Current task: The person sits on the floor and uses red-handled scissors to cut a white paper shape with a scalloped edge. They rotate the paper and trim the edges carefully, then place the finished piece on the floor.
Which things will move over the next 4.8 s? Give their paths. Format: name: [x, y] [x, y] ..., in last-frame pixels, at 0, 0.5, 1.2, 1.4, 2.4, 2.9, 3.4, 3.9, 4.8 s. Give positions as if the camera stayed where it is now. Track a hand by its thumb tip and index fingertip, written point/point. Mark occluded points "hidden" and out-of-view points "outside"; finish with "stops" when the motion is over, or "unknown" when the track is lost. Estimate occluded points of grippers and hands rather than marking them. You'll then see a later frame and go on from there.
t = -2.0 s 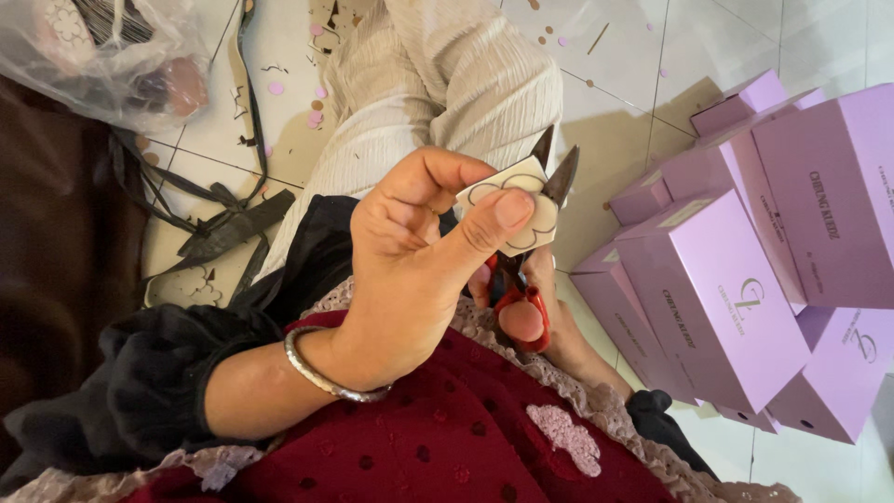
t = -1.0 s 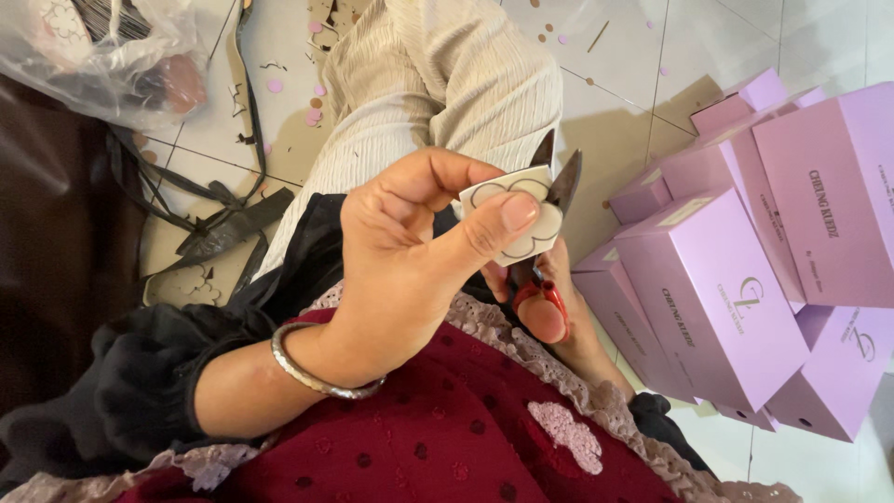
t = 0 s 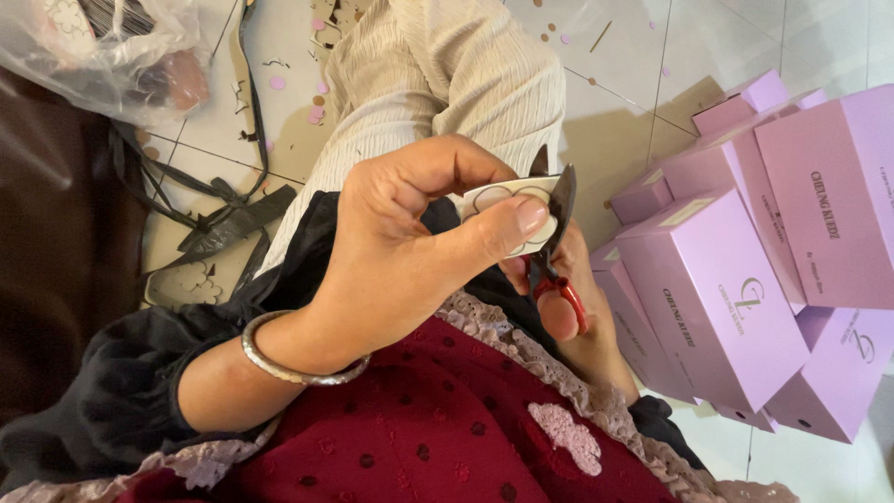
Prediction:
red-handled scissors: [541, 260] [540, 261] [526, 250] [534, 254] [533, 254] [523, 235] [525, 242] [527, 241] [524, 251]
white paper piece with flower outline: [513, 215] [512, 219] [502, 195] [502, 211] [497, 215] [496, 181] [489, 191] [485, 174] [471, 141]
left hand: [526, 212]/[521, 207] [531, 216]/[522, 212] [526, 199]/[522, 183] [522, 214]/[511, 211] [516, 220]/[504, 217] [517, 186]/[509, 185] [515, 192]/[500, 202] [510, 190]/[499, 182] [488, 173]/[489, 147]
right hand: [518, 235]/[511, 241] [526, 234]/[512, 234] [523, 268]/[514, 218] [515, 252]/[511, 227] [528, 266]/[508, 221] [527, 248]/[502, 216] [534, 258]/[497, 222] [547, 266]/[494, 249] [538, 321]/[501, 274]

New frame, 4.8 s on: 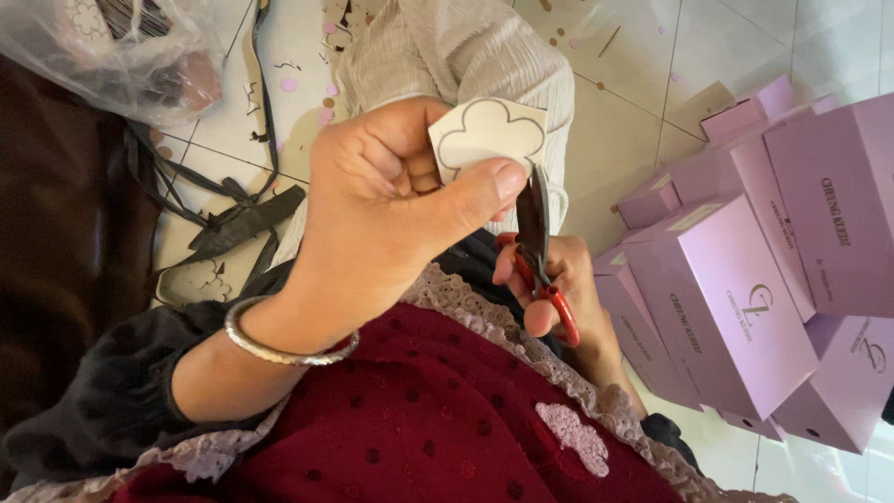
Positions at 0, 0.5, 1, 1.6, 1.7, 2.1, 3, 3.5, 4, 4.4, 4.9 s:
red-handled scissors: [534, 254] [530, 254] [523, 259] [542, 250] [546, 248] [553, 245] [549, 236] [545, 248] [637, 203] [557, 256] [562, 250]
white paper piece with flower outline: [487, 144] [489, 152] [490, 152] [486, 150] [486, 151] [484, 144] [473, 133] [492, 147] [425, 127] [423, 145] [408, 147]
left hand: [504, 176]/[505, 151] [503, 180]/[496, 170] [506, 179]/[498, 168] [500, 179]/[493, 176] [501, 178]/[494, 176] [495, 172]/[494, 165] [490, 161]/[487, 145] [503, 164]/[502, 151] [431, 136]/[430, 129] [431, 154]/[427, 149] [413, 153]/[412, 152]
right hand: [547, 324]/[509, 276] [539, 318]/[499, 280] [488, 278]/[488, 282] [564, 321]/[528, 283] [568, 321]/[535, 282] [569, 308]/[543, 274] [562, 311]/[537, 265] [546, 297]/[521, 273] [603, 215]/[580, 238] [546, 253]/[554, 263] [527, 397]/[552, 359]

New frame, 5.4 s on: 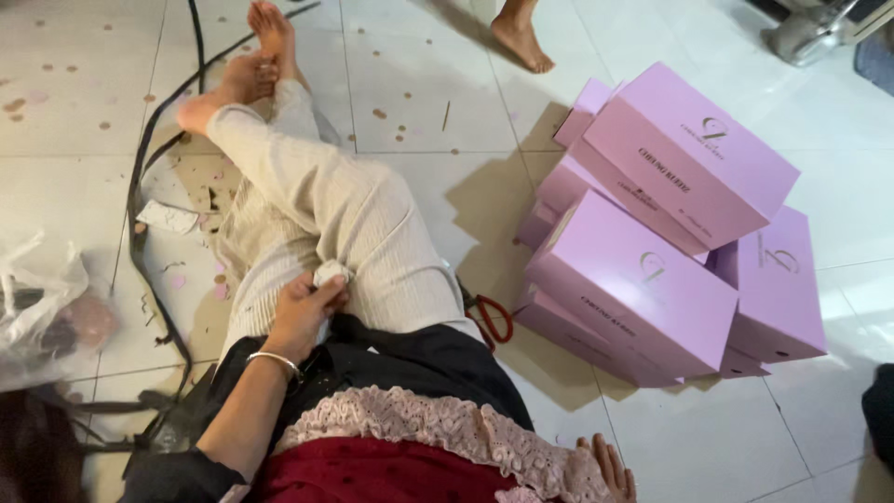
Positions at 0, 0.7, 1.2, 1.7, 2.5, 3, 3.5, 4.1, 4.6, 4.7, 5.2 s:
red-handled scissors: [475, 305] [475, 305] [475, 305] [475, 305] [475, 305] [472, 310] [587, 276] [658, 305] [480, 331] [472, 339] [457, 362]
white paper piece with flower outline: [331, 275] [313, 287] [316, 286] [323, 294] [327, 293] [330, 297] [326, 297] [318, 297] [366, 276] [369, 272] [352, 284]
left hand: [341, 277]/[344, 277] [319, 289]/[323, 287] [323, 289]/[325, 287] [331, 299]/[332, 295] [335, 298]/[336, 294] [337, 299]/[337, 297] [333, 301]/[334, 298] [322, 301]/[324, 299] [364, 277]/[370, 274] [371, 275]/[379, 272] [354, 288]/[364, 264]
right hand: [557, 465]/[563, 427] [565, 477]/[575, 445] [565, 476]/[573, 444] [573, 474]/[578, 441] [552, 285]/[502, 279] [470, 316]/[484, 310] [619, 315]/[549, 284] [719, 368]/[602, 327] [495, 382]/[468, 355] [487, 392]/[466, 363] [475, 427]/[461, 393]

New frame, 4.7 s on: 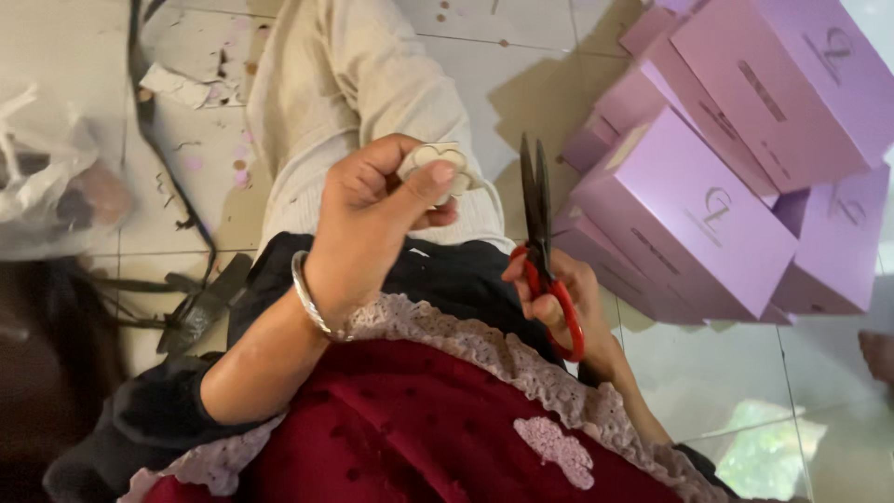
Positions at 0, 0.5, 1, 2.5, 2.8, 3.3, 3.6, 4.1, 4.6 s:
red-handled scissors: [539, 254] [523, 275] [523, 286] [510, 284] [511, 284] [515, 291] [513, 289] [515, 290] [525, 262]
white paper piece with flower outline: [436, 168] [428, 178] [442, 200] [483, 240] [489, 239] [500, 248] [500, 247] [498, 249] [474, 238]
left hand: [440, 171]/[446, 169] [433, 181]/[441, 156] [450, 200]/[453, 173] [482, 228]/[460, 222] [483, 231]/[459, 230] [487, 239]/[464, 240] [482, 235]/[466, 241] [483, 237]/[465, 236] [467, 230]/[456, 214]
right hand: [547, 309]/[513, 277] [531, 341]/[505, 306] [534, 344]/[502, 311] [559, 347]/[477, 312] [555, 343]/[478, 307] [550, 348]/[484, 306] [538, 342]/[484, 297] [550, 348]/[491, 309] [527, 314]/[492, 293]

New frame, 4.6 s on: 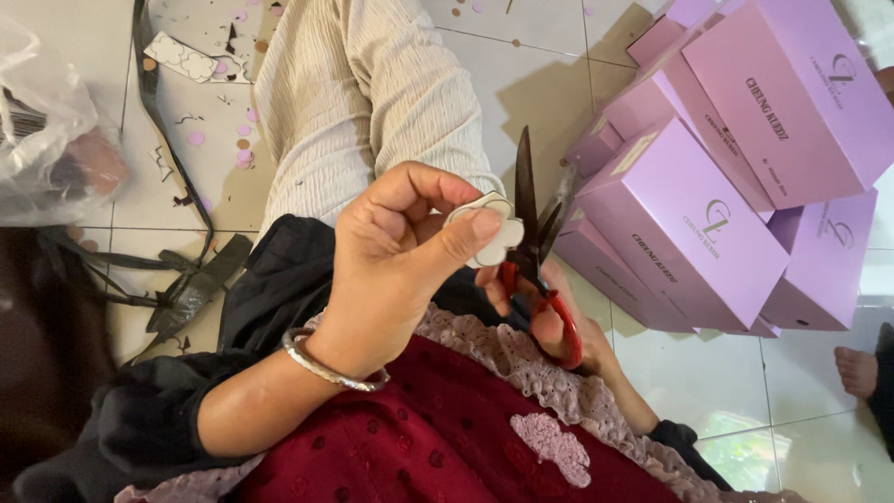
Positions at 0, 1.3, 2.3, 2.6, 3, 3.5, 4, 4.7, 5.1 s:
red-handled scissors: [528, 260] [518, 288] [519, 285] stops
white paper piece with flower outline: [487, 231] [481, 235] [476, 231] [470, 222] [475, 225] [475, 222] [476, 220] [469, 199] [470, 199]
left hand: [481, 223]/[471, 206] [491, 233]/[485, 204] [491, 226]/[474, 171] [491, 221]/[471, 151] [495, 223]/[467, 162] [490, 232]/[468, 159] [490, 230]/[473, 156] [486, 213]/[473, 136] [488, 211]/[461, 137]
right hand: [530, 311]/[492, 289] [503, 309]/[508, 308] [491, 297]/[508, 314] [499, 288]/[493, 301] [540, 341]/[515, 318] [548, 347]/[522, 317] [535, 321]/[517, 308] [512, 286]/[499, 299] [547, 349]/[496, 301]

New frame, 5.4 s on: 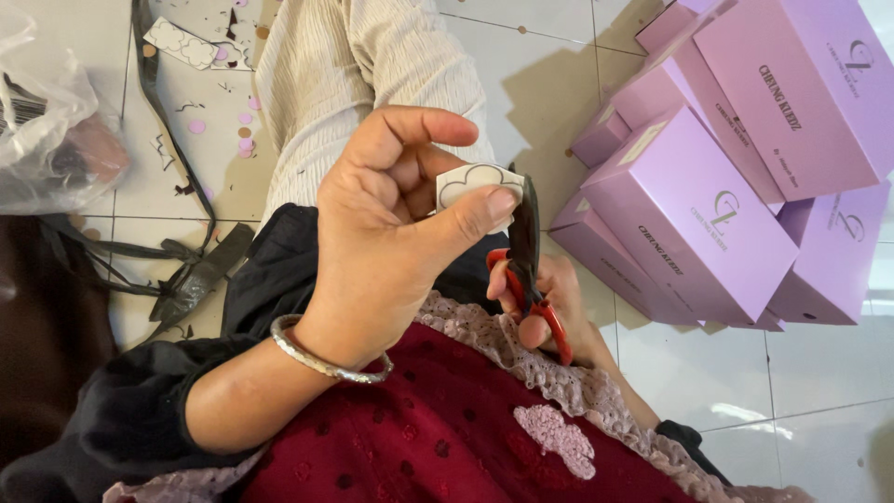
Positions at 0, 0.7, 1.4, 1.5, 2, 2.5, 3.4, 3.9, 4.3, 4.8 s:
red-handled scissors: [522, 272] [523, 272] [546, 277] [548, 275] [556, 278] [539, 284] [563, 281] [566, 278] [569, 279] [574, 278]
white paper piece with flower outline: [479, 194] [486, 205] [486, 224] [486, 224] [482, 206] [485, 212] [483, 225] [481, 210] stops
left hand: [497, 201]/[468, 136] [503, 211]/[480, 153] [508, 233]/[502, 142] [509, 233]/[503, 142] [501, 222]/[481, 142] [506, 222]/[479, 161] [510, 246]/[501, 168] [505, 229]/[503, 149] [502, 228]/[504, 142] [500, 229]/[510, 144]
right hand: [545, 336]/[495, 291] [505, 291]/[506, 302] [541, 314]/[528, 289] [572, 338]/[527, 290] [590, 344]/[528, 293] [548, 339]/[514, 296] [571, 341]/[559, 299] [579, 344]/[538, 278] [582, 336]/[556, 298] [580, 338]/[577, 298]

